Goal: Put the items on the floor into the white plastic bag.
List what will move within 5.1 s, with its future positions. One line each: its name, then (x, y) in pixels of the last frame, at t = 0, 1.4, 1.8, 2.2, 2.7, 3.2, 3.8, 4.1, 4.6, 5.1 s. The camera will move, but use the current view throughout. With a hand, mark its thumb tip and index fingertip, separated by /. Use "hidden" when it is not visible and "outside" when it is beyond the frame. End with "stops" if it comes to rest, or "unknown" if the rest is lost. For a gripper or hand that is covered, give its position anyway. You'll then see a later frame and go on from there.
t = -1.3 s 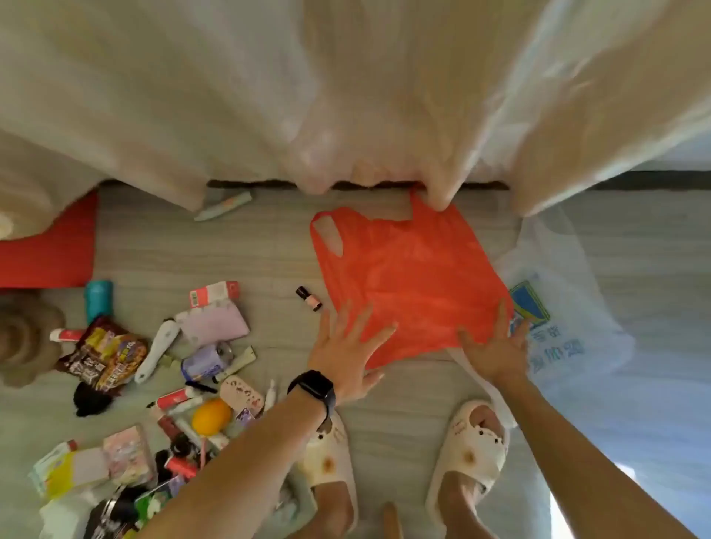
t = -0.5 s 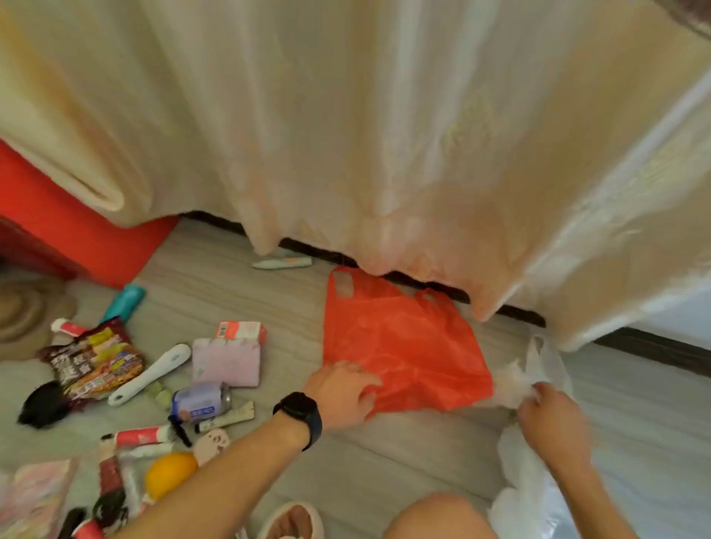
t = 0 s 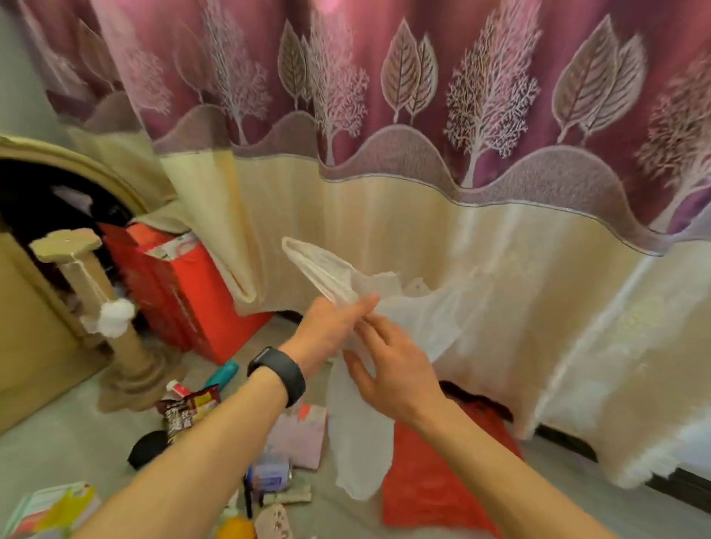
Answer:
red plastic bag: (439, 478) (439, 478) (439, 478) (535, 485) (556, 495) stops
white plastic bag: (372, 356) (343, 454) (311, 433) (326, 437) (312, 439) (327, 464) (407, 485) (410, 490) (410, 484) (402, 480)
left hand: (380, 297)/(375, 306) (275, 479)/(286, 397) (256, 431)/(254, 375) (285, 427)/(281, 381) (258, 461)/(277, 400) (288, 473)/(311, 426) (336, 497)/(348, 443) (369, 514)/(374, 512) (381, 475)/(388, 439) (373, 471)/(384, 468)
right hand: (349, 352)/(352, 320) (392, 448)/(402, 436) (392, 472)/(398, 442) (487, 519)/(498, 500) (370, 451)/(362, 442) (340, 443)/(351, 459) (466, 505)/(465, 440) (446, 505)/(439, 494) (429, 526)/outside (436, 499)/(434, 492)

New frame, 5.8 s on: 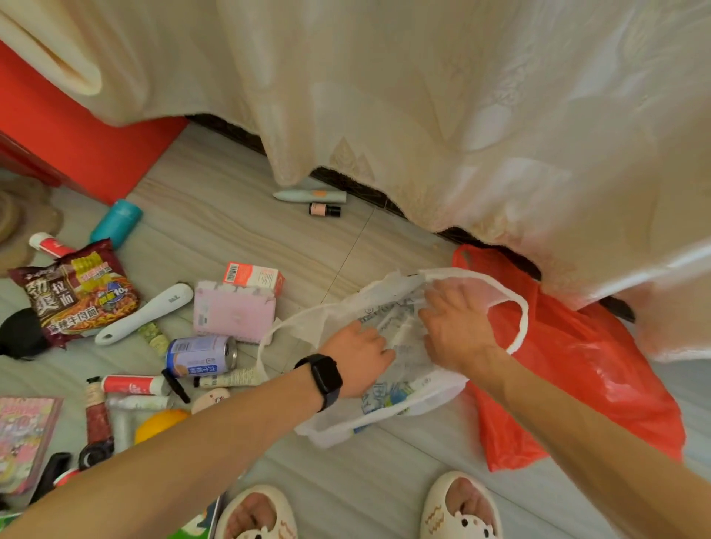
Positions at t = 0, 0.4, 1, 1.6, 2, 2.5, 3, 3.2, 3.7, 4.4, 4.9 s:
white plastic bag: (389, 356) (399, 344) (399, 325) (392, 328) stops
small pink bottle with black cap: (324, 210) (324, 210) (324, 210) (324, 210) (324, 210) (316, 213) (313, 233) (425, 312) (417, 335) hidden hidden
pale green pen-shaped tube: (310, 196) (310, 196) (310, 196) (310, 196) (310, 196) (297, 195) (293, 221) (388, 266) (401, 301) (400, 306) (400, 310)
small orange and white box: (252, 277) (252, 277) (252, 277) (252, 277) (252, 277) (242, 274) (260, 248) (344, 266) (382, 342) (374, 336) (374, 336)
left hand: (369, 366)/(380, 350) (344, 355)/(371, 311) (369, 352)/(382, 287) (333, 331)/(337, 292) (240, 310)/(219, 269) (258, 291)/(254, 265) (266, 261)/(247, 235) (352, 277)/(330, 259) (365, 367)/(379, 308) (214, 466)/(200, 393) outside
right hand: (424, 334)/(415, 307) (449, 388)/(428, 331) (436, 359)/(437, 284) (401, 346)/(390, 310) (315, 263)/(310, 236) (314, 225)/(318, 202) (305, 223)/(311, 222) (418, 284)/(408, 287) (400, 328)/(419, 314) (290, 417)/(273, 354) (140, 464)/(107, 406)

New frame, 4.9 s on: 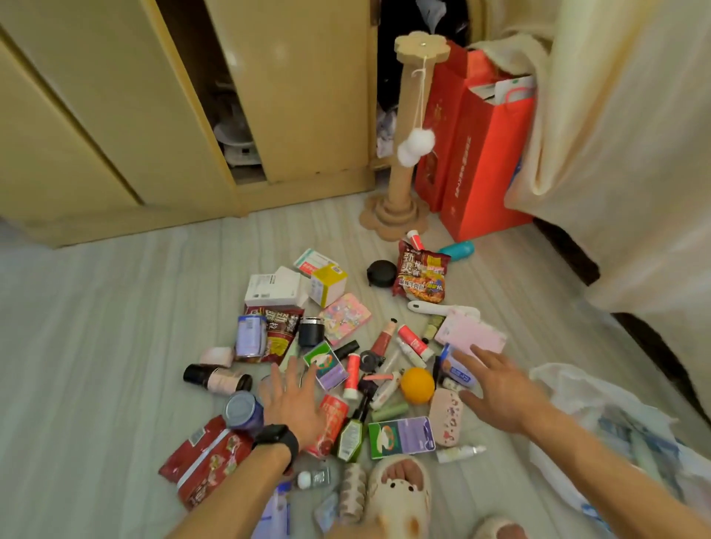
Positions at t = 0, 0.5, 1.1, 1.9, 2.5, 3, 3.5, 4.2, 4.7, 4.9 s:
lavender drink can: (457, 367) (453, 367) (507, 411) (709, 511) outside (680, 521) outside stops
lavender drink can: hidden hidden (400, 350) (619, 426) (629, 425) (611, 431) (605, 427) stops
lavender drink can: (243, 411) (243, 411) (243, 411) (243, 411) (243, 411) (243, 411) (243, 411) (247, 413) (271, 405) (279, 405)
thin black stick: (435, 370) (435, 370) (462, 409) (646, 514) outside hidden hidden hidden hidden hidden
left hand: (327, 403)/(312, 359) (285, 402)/(283, 382) (401, 344)/(399, 344) (657, 442)/(632, 397) (644, 440)/(636, 401) (618, 442)/(627, 409) (489, 410)/(502, 370) (252, 427)/(247, 389) (282, 411)/(276, 385) (289, 413)/(282, 382)
right hand: (456, 390)/(454, 347) (452, 382)/(460, 352) (513, 416)/(527, 399) outside outside/(703, 521) (664, 534)/(691, 500) (586, 455)/(591, 417) (330, 447)/(310, 408) (334, 431)/(320, 412) (347, 424)/(332, 404)

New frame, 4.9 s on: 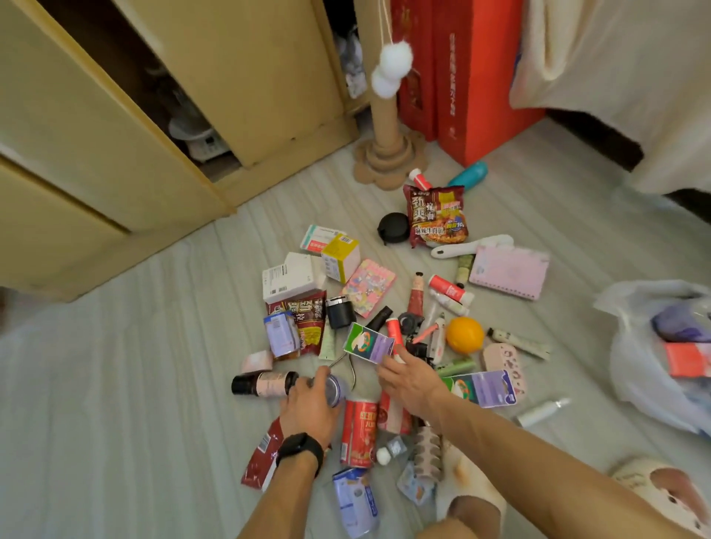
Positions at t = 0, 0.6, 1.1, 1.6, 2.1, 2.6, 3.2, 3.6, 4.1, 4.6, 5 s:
white plastic bag: (661, 353) (661, 353) (661, 353) (661, 353) (661, 353) (661, 353) (661, 353) outside outside outside outside
lavender drink can: (331, 390) (345, 330) (326, 340) (444, 321) outside (673, 363) (663, 369) (645, 368) stops
red drink can: (394, 411) (394, 425) (386, 430) (532, 356) outside outside (710, 396) stops
left hand: (344, 397)/(327, 369) (345, 330)/(336, 321) (331, 343)/(324, 322) (462, 325)/(419, 288) outside (666, 383)/(675, 343) (652, 390)/(681, 354) (592, 335)/(567, 335) outside outside (668, 388)/outside
right hand: (404, 390)/(383, 374) (407, 397)/(383, 379) (403, 408)/(387, 394) (540, 379)/(529, 318) outside (707, 401)/outside outside outside outside outside outside

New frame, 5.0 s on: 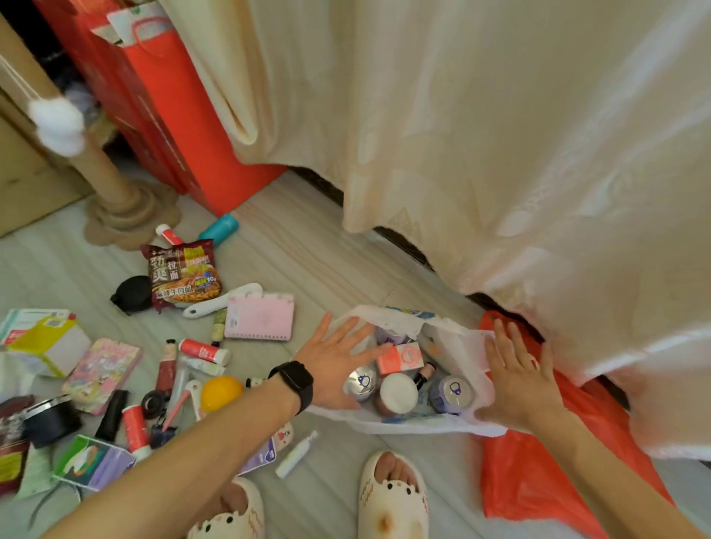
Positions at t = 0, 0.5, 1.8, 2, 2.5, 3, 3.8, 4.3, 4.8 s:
white plastic bag: (411, 372) (416, 375) (416, 375) (416, 375) (416, 375) (398, 365) (419, 377) (412, 367) (412, 367)
red drink can: outside outside (134, 402) (281, 356) (403, 368) (455, 379) (428, 414) stops
beige patterned cylinder: outside outside (210, 372) (367, 325) (428, 344) (403, 358) stops
left hand: (359, 400)/(387, 341) (157, 440)/(141, 405) (148, 438)/(128, 401) (281, 402)/(266, 351) (397, 397)/(387, 352) (403, 418)/(403, 394) (388, 379)/(388, 357) (390, 367)/(403, 362) outside
right hand: (468, 407)/(494, 328) (229, 428)/(205, 373) (171, 413)/(191, 334) (347, 331)/(373, 310) (429, 324)/(407, 332) (445, 375)/(469, 353) (462, 419)/(451, 354) (429, 394)/(425, 339) (139, 519)/(134, 484)

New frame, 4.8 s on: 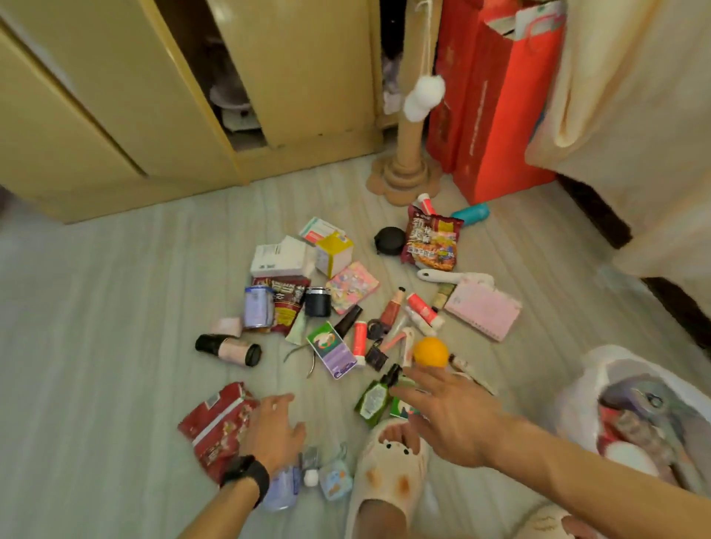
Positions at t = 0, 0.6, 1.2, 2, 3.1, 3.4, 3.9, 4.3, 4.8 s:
white plastic bag: (633, 428) (633, 428) (633, 428) (633, 428) (633, 428) (633, 428) (649, 473) (673, 478) (661, 473)
lavender drink can: (281, 487) (281, 447) (353, 348) (404, 350) outside outside outside (664, 355) (658, 394)
lavender drink can: (258, 307) (258, 307) (258, 307) (329, 296) hidden hidden (650, 384) stops
left hand: (303, 420)/(291, 399) (307, 441)/(277, 442) (279, 338)/(268, 337) (339, 312)/(322, 287) (636, 384)/(636, 375) (602, 395)/(623, 380) (572, 362)/(556, 332) (574, 320)/(569, 321) (577, 335)/(573, 336)
right hand: (412, 412)/(391, 383) (344, 422)/(357, 394) (360, 376)/(368, 344) (406, 367)/(403, 321) (703, 474)/outside outside (656, 412)/(692, 384) (580, 362)/(610, 337) (596, 399)/(599, 377)

